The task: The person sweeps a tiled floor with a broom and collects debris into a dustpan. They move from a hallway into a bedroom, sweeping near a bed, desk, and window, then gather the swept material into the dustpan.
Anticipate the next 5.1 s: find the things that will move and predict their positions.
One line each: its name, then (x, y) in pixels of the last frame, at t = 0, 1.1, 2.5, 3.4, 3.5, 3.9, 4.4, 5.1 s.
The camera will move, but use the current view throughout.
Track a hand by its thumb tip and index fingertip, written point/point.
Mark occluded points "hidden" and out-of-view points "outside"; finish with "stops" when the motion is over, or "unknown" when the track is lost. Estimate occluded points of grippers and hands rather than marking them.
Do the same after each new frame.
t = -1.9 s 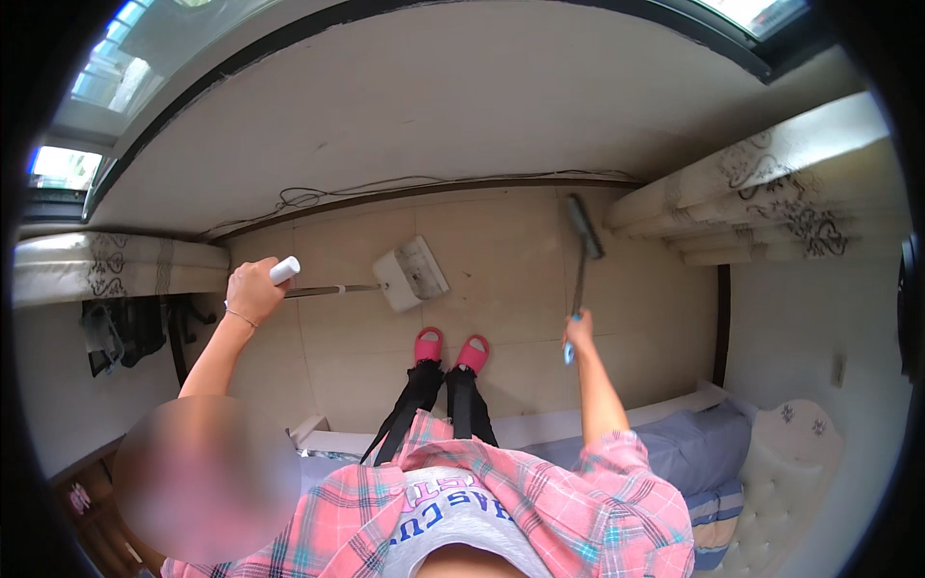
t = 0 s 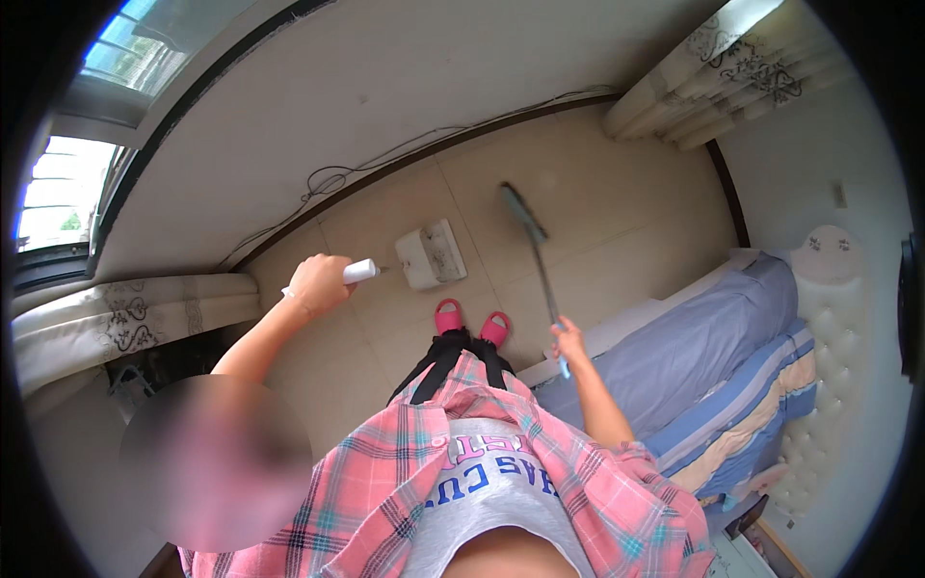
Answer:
blue broom with metal handle: (536, 249) (554, 289) (528, 271) (486, 302) (484, 286) (564, 245) (516, 287) (552, 354)
white long-handled dustpan: (428, 257) (453, 283) (444, 282) (434, 281) (434, 279) (433, 279) (449, 287) (412, 318)
left hand: (350, 277)/(345, 276) (352, 301)/(341, 301) (372, 324)/(363, 321) (365, 307)/(358, 304) (362, 302)/(356, 299) (374, 295)/(366, 292) (370, 296)/(363, 292) (371, 308)/(361, 302)
right hand: (552, 326)/(560, 314) (546, 361)/(553, 349) (522, 335)/(530, 324) (531, 384)/(529, 358) (547, 373)/(543, 345) (547, 309)/(556, 290) (544, 395)/(549, 370) (525, 412)/(536, 400)

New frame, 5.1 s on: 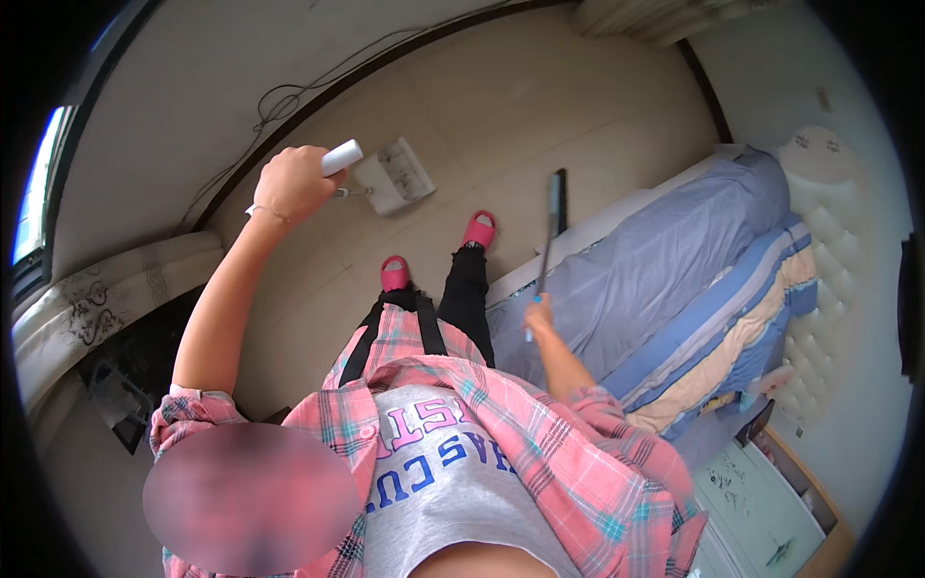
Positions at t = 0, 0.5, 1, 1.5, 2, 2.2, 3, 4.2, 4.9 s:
blue broom with metal handle: (551, 237) (554, 231) (497, 224) (451, 212) (383, 214) (371, 219) (321, 205) (335, 180) (336, 177)
white long-handled dustpan: (392, 178) (352, 231) (354, 241) (332, 253) (276, 307) (261, 318) (245, 304) (242, 298) (248, 284)
left hand: (339, 172)/(327, 171) (282, 236)/(274, 231) (283, 243)/(274, 238) (273, 268)/(264, 266) (253, 289)/(247, 288) (221, 298)/(220, 304) (229, 301)/(228, 300) (220, 301)/(214, 310) (218, 292)/(212, 301)
right hand: (531, 306)/(541, 292) (544, 306)/(557, 291) (536, 326)/(541, 298) (464, 307)/(471, 273) (440, 293)/(444, 278) (413, 277)/(414, 276) (349, 231)/(356, 232) (379, 219)/(376, 217) (372, 218)/(378, 223)

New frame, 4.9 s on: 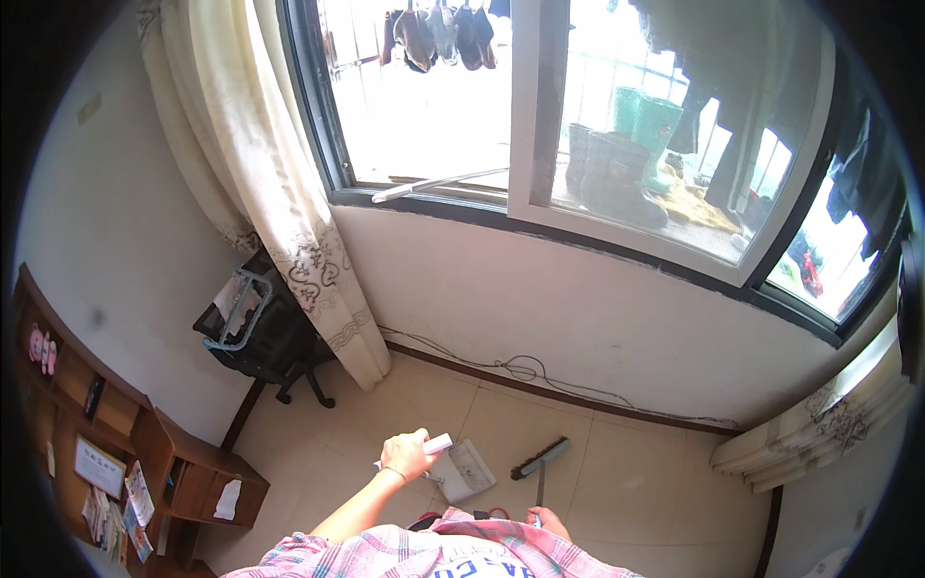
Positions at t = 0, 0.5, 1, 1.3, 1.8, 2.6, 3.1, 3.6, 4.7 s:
blue broom with metal handle: (542, 473) (545, 475) (570, 466) (620, 456) (554, 465) (630, 470) (563, 438) (529, 439) (512, 491)
white long-handled dustpan: (461, 473) (464, 474) (472, 474) (463, 472) (459, 460) (472, 449) (437, 444) (391, 457) (343, 466)
left hand: (440, 450)/(426, 445) (437, 453)/(423, 450) (443, 453)/(429, 449) (435, 455)/(422, 453) (414, 460)/(400, 462) (379, 441)/(364, 442) (342, 442)/(327, 447) (318, 446)/(308, 450) (306, 445)/(302, 443)
right hand: (533, 512)/(535, 518) (537, 515)/(532, 517) (583, 515)/(590, 515) (617, 494)/(616, 493) (528, 528)/(532, 523) (615, 500)/(616, 498) (533, 492)/(549, 476) (565, 508)/(566, 492) (511, 538)/(519, 527)

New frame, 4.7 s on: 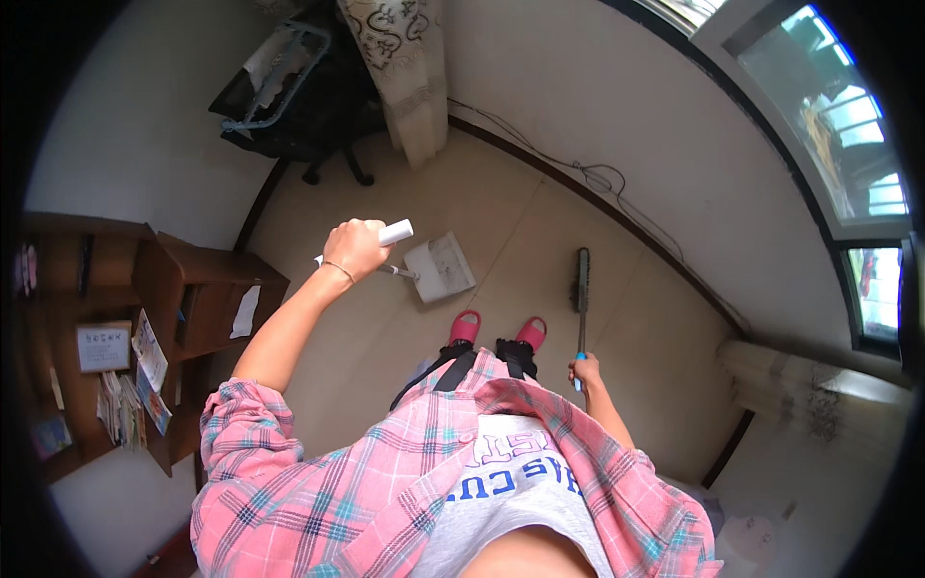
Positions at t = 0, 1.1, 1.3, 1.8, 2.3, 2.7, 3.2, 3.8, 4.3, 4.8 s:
blue broom with metal handle: (582, 311) (599, 408) (550, 370) (542, 389) (496, 357) (477, 365) (480, 407) (473, 332) (488, 366) (508, 395)
white long-handled dustpan: (438, 269) (589, 266) (576, 248) (566, 240) (540, 243) (584, 262) (568, 282) (597, 273) (566, 251) (438, 252)
left hand: (387, 241)/(378, 238) (525, 216)/(524, 208) (547, 212)/(539, 193) (524, 226)/(552, 208) (434, 136)/(416, 135) (453, 156)/(435, 160) (412, 170)/(400, 173) (443, 201)/(429, 198) (428, 196)/(420, 192) (311, 213)/(300, 209)
right hand: (573, 363)/(579, 351) (564, 423)/(553, 424) (495, 390)/(478, 394) (459, 389)/(436, 382) (402, 333)/(383, 325) (455, 332)/(437, 320) (482, 397)/(475, 385) (384, 287)/(366, 274) (419, 372)/(401, 369) (460, 418)/(444, 415)

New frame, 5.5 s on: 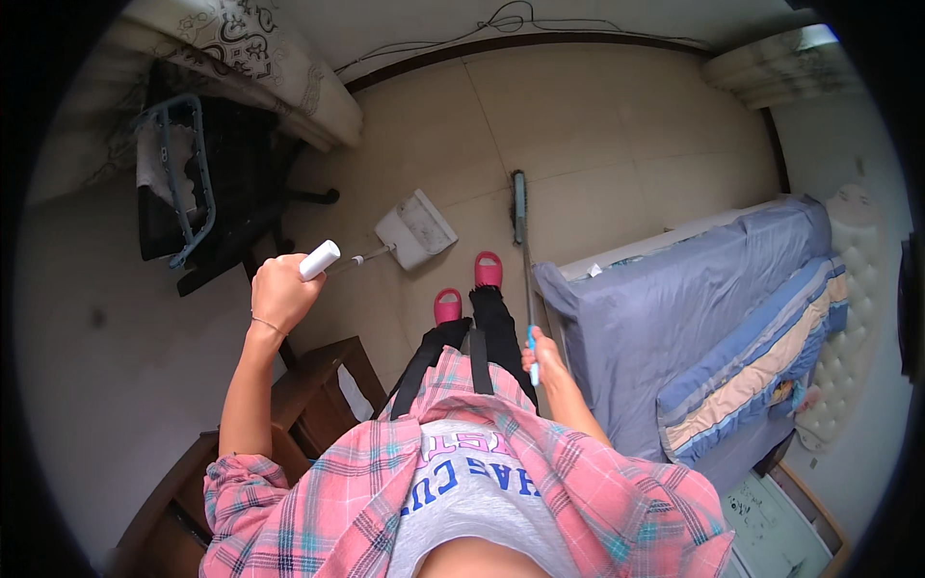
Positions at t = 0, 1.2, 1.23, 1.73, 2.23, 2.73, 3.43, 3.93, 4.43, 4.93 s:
blue broom with metal handle: (523, 246) (570, 141) (562, 150) (480, 240) (461, 239) (481, 215) (472, 346) (478, 310) (386, 318) (397, 325)
white long-handled dustpan: (415, 231) (455, 260) (454, 261) (434, 293) (428, 327) (436, 365) (448, 430) (463, 466) (435, 459) (405, 468)
left hand: (315, 275)/(310, 275) (378, 368)/(373, 373) (381, 367)/(376, 373) (393, 377)/(389, 381) (432, 409)/(430, 416) (438, 442)/(436, 443) (453, 479)/(451, 481) (469, 514)/(469, 516) (451, 530)/(455, 532) (438, 519)/(443, 522)
right hand: (537, 326)/(529, 343) (581, 189)/(585, 180) (577, 207)/(580, 197) (570, 279)/(563, 266) (525, 285)/(519, 269) (549, 250)/(543, 233) (556, 347)/(548, 334) (533, 338)/(531, 321) (461, 311)/(451, 300) (478, 314)/(463, 301)

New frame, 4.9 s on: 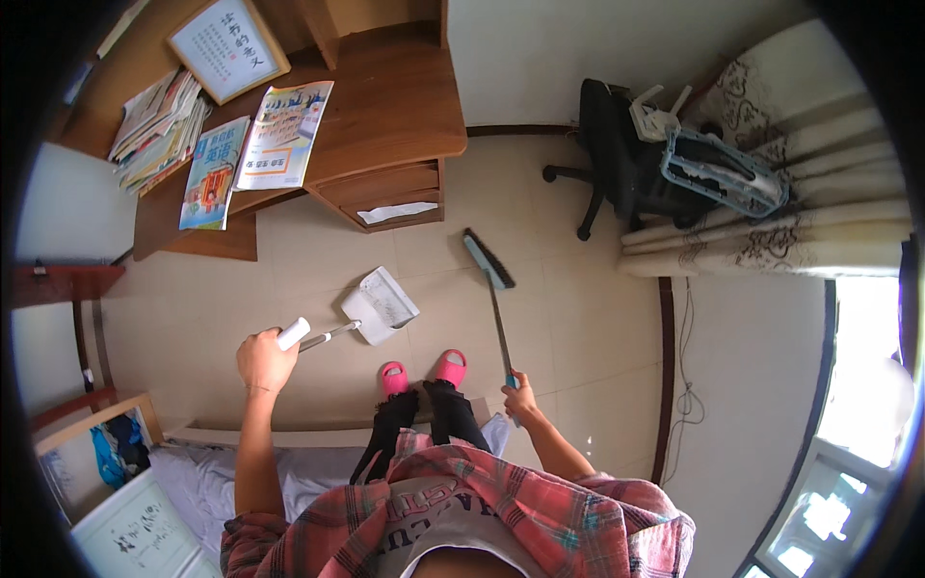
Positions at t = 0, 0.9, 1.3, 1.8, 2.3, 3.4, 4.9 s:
blue broom with metal handle: (494, 301) (575, 171) (535, 179) (517, 223) (499, 163) (523, 239) (549, 227)
white long-handled dustpan: (379, 306) (382, 238) (365, 238) (347, 260) (391, 263) (383, 266) (378, 245)
left hand: (290, 339)/(282, 344) (325, 344)/(321, 338) (331, 336)/(327, 333) stops
right hand: (504, 387)/(512, 371) (567, 208)/(566, 204) (574, 213)/(571, 201) (569, 304)/(571, 289) (533, 218)/(533, 208) (566, 322)/(570, 307) (540, 278)/(549, 270)

